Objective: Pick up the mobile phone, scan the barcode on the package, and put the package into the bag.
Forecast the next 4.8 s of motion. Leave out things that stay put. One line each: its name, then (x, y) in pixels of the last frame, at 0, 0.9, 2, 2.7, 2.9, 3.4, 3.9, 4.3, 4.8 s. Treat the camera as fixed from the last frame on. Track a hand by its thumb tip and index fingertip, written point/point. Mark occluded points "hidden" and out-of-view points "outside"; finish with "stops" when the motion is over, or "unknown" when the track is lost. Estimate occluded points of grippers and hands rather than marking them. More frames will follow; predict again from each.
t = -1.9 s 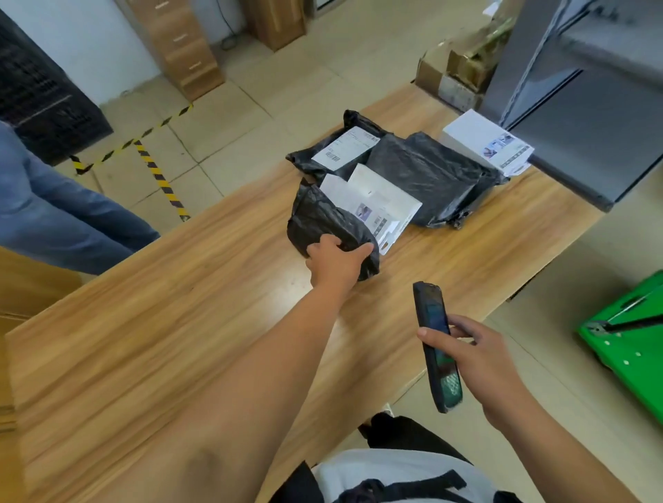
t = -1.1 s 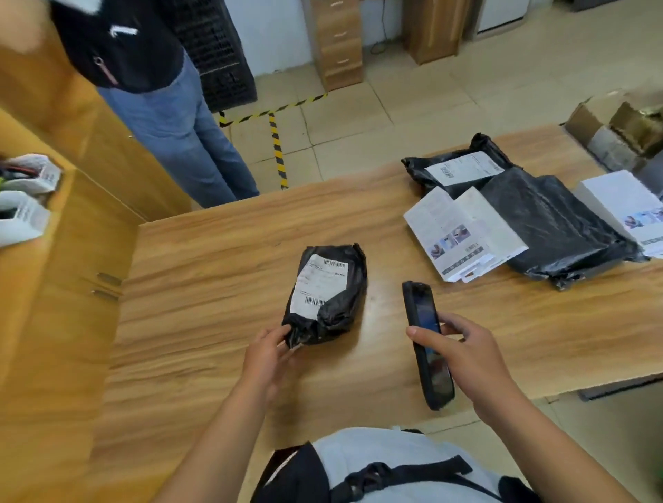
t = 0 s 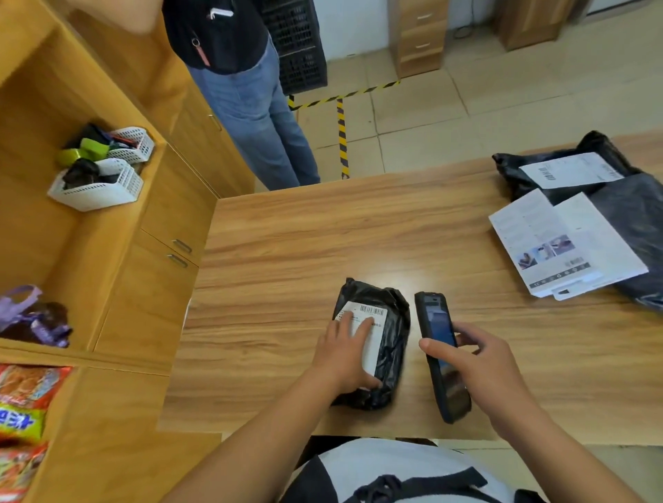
black mobile phone: (442, 356) (411, 378) (366, 423) (384, 425) (369, 406) (410, 366) (383, 344) (300, 337) (178, 350)
small black plastic package with label: (371, 342) (352, 337) (345, 329) (333, 318) (330, 317) (340, 315) (304, 318) (171, 307) (128, 307)
left hand: (379, 384)/(368, 316) (333, 313)/(336, 295) (340, 367)/(361, 306) (311, 322)/(348, 304) (322, 327)/(330, 293) (350, 351)/(330, 300) (314, 354)/(284, 309) (190, 319)/(172, 301) (136, 308)/(147, 304)
right hand: (421, 339)/(436, 321) (380, 360)/(427, 338) (333, 419)/(376, 408) (340, 416)/(393, 408) (337, 384)/(383, 379) (388, 350)/(419, 327) (357, 333)/(379, 305) (269, 333)/(306, 303) (143, 349)/(204, 318)

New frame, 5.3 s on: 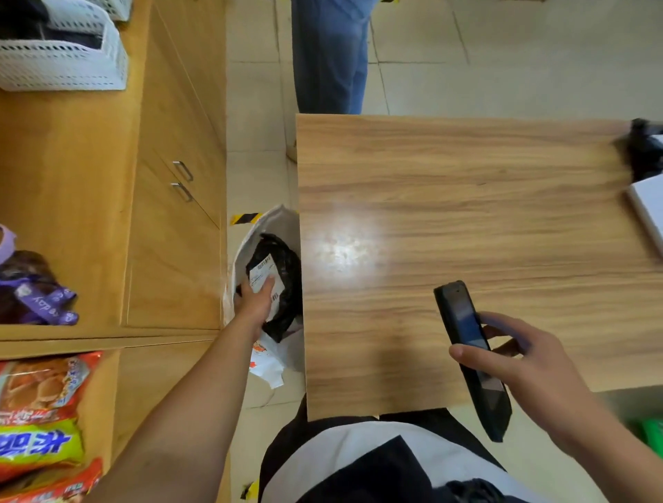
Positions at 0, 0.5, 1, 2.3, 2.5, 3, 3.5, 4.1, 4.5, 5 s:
black mobile phone: (472, 360) (456, 369) (433, 372) (415, 362) (425, 360) (453, 358) (449, 368) (449, 379) (464, 378) (431, 355)
small black plastic package with label: (273, 285) (252, 305) stops
white woven bag: (266, 294) (266, 294) (254, 297) (233, 286) (245, 276) (230, 250) (228, 244) (267, 294) (270, 283) (264, 293)
left hand: (274, 276)/(254, 277) (226, 362)/(224, 334) (252, 345)/(256, 350) (280, 318)/(225, 328) (260, 317)/(239, 292) (227, 249)/(234, 251) (255, 333)/(273, 332) (267, 339)/(252, 337) (265, 340)/(266, 349) (236, 361)/(242, 370)
right hand: (463, 359)/(466, 309) (440, 365)/(454, 315) (419, 373)/(430, 319) (397, 363)/(412, 312) (414, 360)/(425, 310) (442, 358)/(451, 314) (438, 369)/(447, 321) (441, 381)/(447, 327) (454, 377)/(462, 330) (421, 357)/(428, 302)

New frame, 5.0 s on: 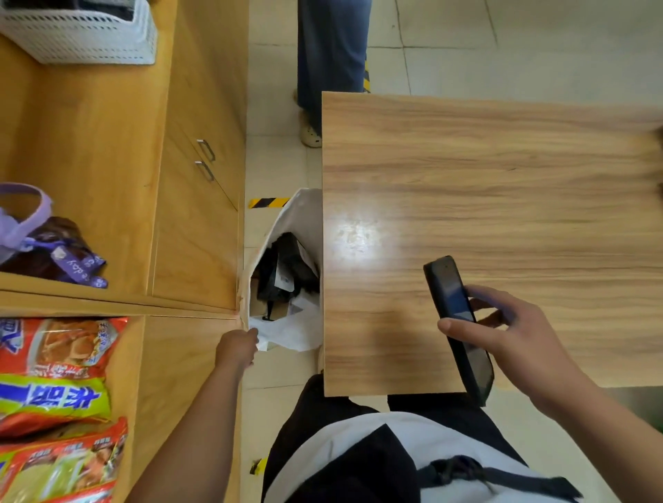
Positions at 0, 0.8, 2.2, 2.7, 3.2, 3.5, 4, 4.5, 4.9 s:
black mobile phone: (459, 330) outside outside outside outside outside outside outside outside
white box with hang tab and orange logo: outside outside (630, 228) (530, 276) (516, 281) (527, 278) (506, 274) (515, 275) (520, 275)
white woven bag: (284, 272) (297, 268) stops
left hand: (254, 336)/(259, 345) (450, 201)/(455, 207) outside (592, 281)/(573, 291) (556, 286)/(535, 279) (607, 319)/(613, 250) (581, 296)/(570, 225) (554, 274)/(560, 249) (553, 274)/(560, 247)
right hand: (451, 329)/(456, 280) outside outside outside outside outside outside outside outside

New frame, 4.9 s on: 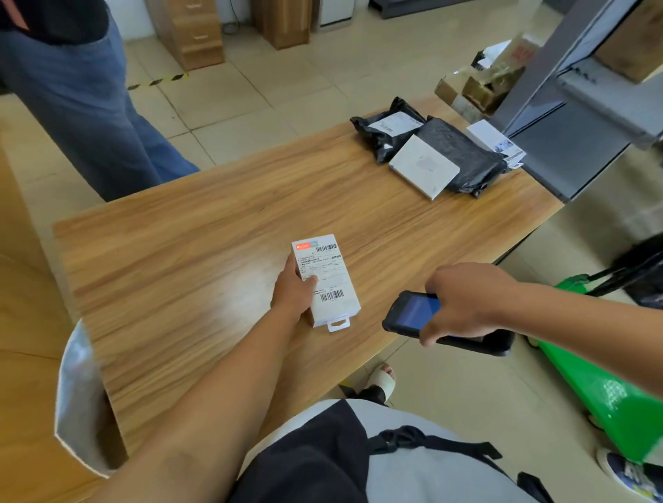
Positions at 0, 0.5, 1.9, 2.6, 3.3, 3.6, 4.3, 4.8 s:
black mobile phone: (448, 323) (459, 320) (394, 273) (296, 319) (230, 364) (250, 366) (359, 300) (518, 257)
white box with hang tab and orange logo: (325, 280) (326, 280) (328, 295) (174, 378) (71, 428) (73, 426) hidden hidden
left hand: (311, 279)/(308, 255) (311, 278)/(305, 251) (351, 328)/(301, 291) (207, 410)/(140, 387) (63, 441)/(75, 440) (88, 417)/(64, 423) (232, 330)/(232, 317) (394, 262)/(395, 255)
right hand: (417, 342)/(442, 313) (429, 337)/(455, 310) (388, 268)/(368, 261) (278, 320)/(278, 296) (199, 370)/(229, 326) (224, 369)/(248, 329) (351, 296)/(346, 273) (523, 241)/(499, 234)

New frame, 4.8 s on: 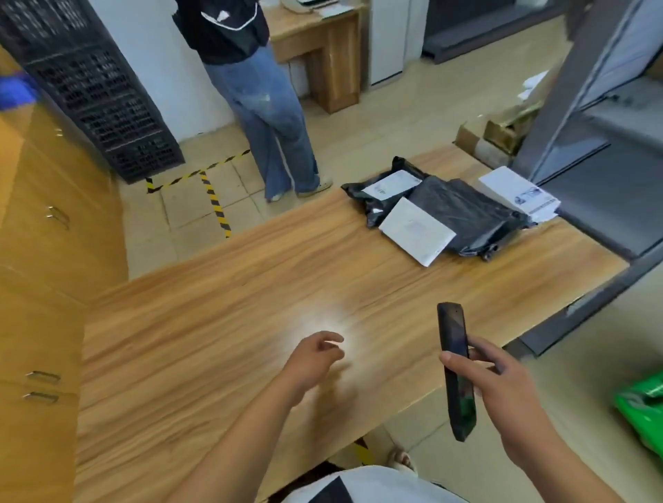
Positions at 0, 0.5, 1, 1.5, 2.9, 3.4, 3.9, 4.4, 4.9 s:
black mobile phone: (456, 370) (545, 352) (554, 357) (468, 359) (261, 425) (259, 449) (278, 470) (273, 437) (218, 421)
flat white box: (416, 231) (421, 227) (419, 228) (333, 317) (180, 409) (156, 422) (153, 440) (161, 438) (67, 486)
left hand: (340, 352)/(344, 343) (450, 235)/(413, 241) (446, 230)/(399, 234) (339, 330)/(319, 321) (200, 437)/(200, 398) (202, 431)/(197, 389) (190, 437)/(210, 392) (228, 475)/(197, 413) outside/(122, 468)
right hand: (447, 355)/(448, 332) (534, 331)/(541, 321) (550, 335)/(550, 333) (451, 342)/(457, 334) (223, 439)/(264, 396) (221, 480)/(264, 433) (237, 491)/(282, 458) (256, 429)/(260, 426) (201, 413)/(201, 412)

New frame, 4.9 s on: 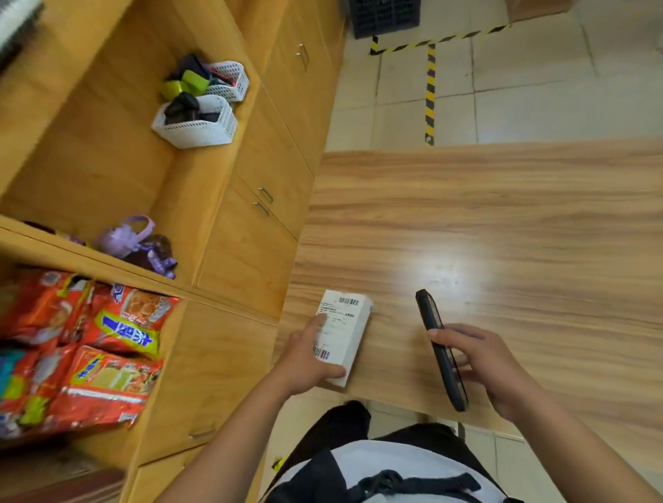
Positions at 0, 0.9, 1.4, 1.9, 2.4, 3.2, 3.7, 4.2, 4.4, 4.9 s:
black mobile phone: (441, 349) (281, 313) (287, 334) (291, 344) (293, 343) (285, 337) (291, 337) (401, 423) outside outside
flat white box: (340, 334) (169, 241) (216, 239) (213, 251) (213, 251) (213, 251) (213, 251) hidden hidden hidden
white woven bag: (288, 293) (288, 293) (288, 293) (293, 282) (287, 258) (290, 282) (277, 284) (274, 277) (274, 277) hidden
left hand: (343, 373)/(326, 314) (257, 274)/(268, 280) (304, 281)/(302, 270) (283, 309)/(279, 291) (242, 296)/(248, 286) (263, 281)/(261, 276) (266, 260)/(268, 254) (376, 294)/(384, 290) (447, 336)/(456, 334) (617, 417)/(633, 422)
right hand: (428, 331)/(426, 329) (275, 298)/(290, 303) (281, 321)/(297, 327) (289, 330)/(304, 333) (284, 327)/(310, 333) (278, 324)/(299, 326) (285, 325)/(300, 324) (399, 413)/(410, 395) outside/(523, 484) outside

